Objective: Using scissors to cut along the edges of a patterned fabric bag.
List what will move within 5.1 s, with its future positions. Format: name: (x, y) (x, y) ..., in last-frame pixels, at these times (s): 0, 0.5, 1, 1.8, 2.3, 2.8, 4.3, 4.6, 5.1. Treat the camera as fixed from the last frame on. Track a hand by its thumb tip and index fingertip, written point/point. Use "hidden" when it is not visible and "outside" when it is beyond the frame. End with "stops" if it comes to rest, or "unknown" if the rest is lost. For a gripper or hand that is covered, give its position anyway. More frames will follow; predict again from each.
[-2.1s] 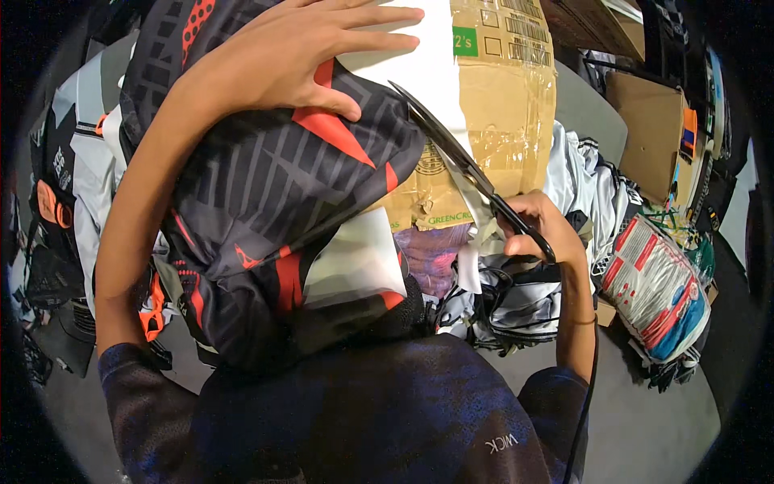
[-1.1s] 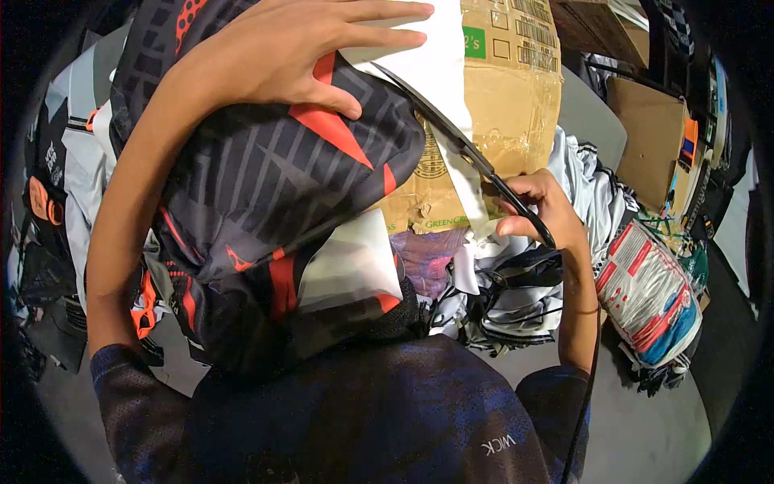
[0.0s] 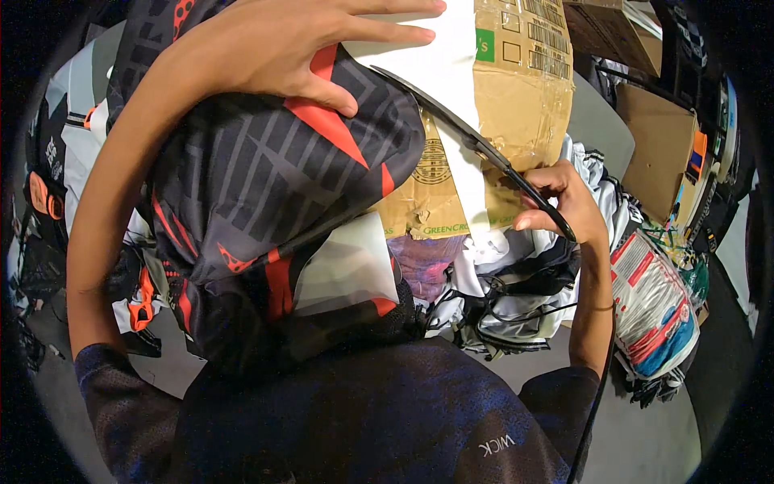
large black scissors: (493, 156) (494, 153) (498, 149) (497, 150) (497, 148) (496, 148) (485, 136) stops
right hand: (509, 229)/(546, 213) (514, 228)/(548, 210) (520, 221)/(555, 203) (518, 219)/(553, 206) (519, 218)/(557, 204) (520, 219)/(557, 204) (514, 217)/(539, 193) (508, 215)/(543, 193) (504, 213)/(543, 195)

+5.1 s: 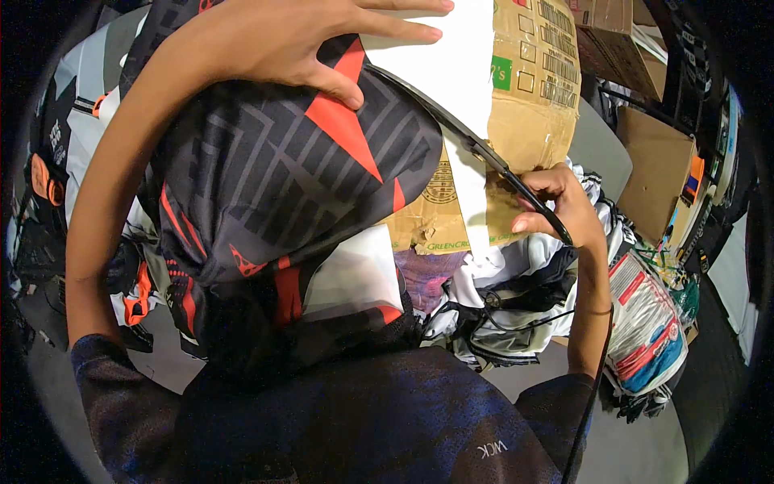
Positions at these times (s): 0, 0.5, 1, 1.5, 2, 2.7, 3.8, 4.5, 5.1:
large black scissors: (490, 157) (489, 158) (492, 161) (485, 167) (475, 173) (466, 178) (446, 158) (442, 159) (439, 160)
black and red patterned fabric with white border: (300, 166) (301, 166) (301, 166) (302, 167) (302, 167) hidden (288, 155) stops
right hand: (506, 231)/(543, 215) (503, 228)/(541, 218) (501, 230)/(540, 224) (495, 241)/(528, 233) (487, 249)/(513, 246) (474, 257)/(503, 253) (446, 258)/(483, 232) (436, 246)/(484, 238) (434, 245)/(479, 239)

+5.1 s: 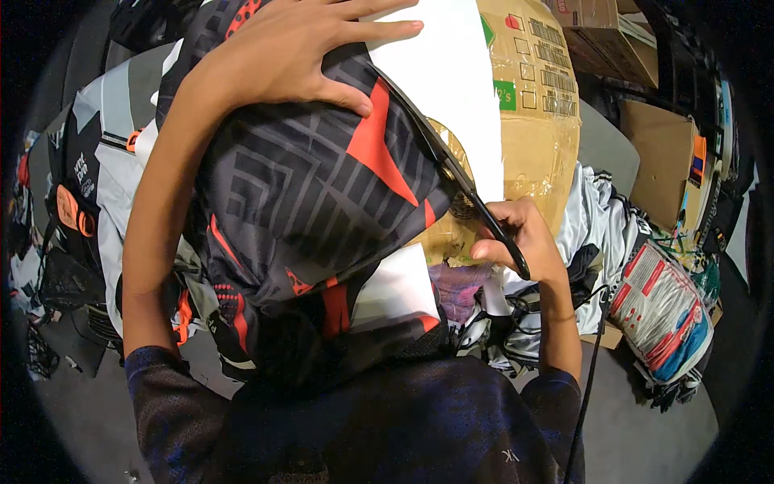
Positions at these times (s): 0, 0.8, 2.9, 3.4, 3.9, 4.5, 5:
large black scissors: (461, 180) (453, 184) hidden (429, 186) (418, 184) (406, 166) (426, 229)
black and red patterned fabric with white border: (329, 188) (328, 188) hidden (322, 189) (306, 159) (304, 139) (278, 291)
right hand: (465, 257)/(503, 247) (450, 256)/(486, 260) unknown

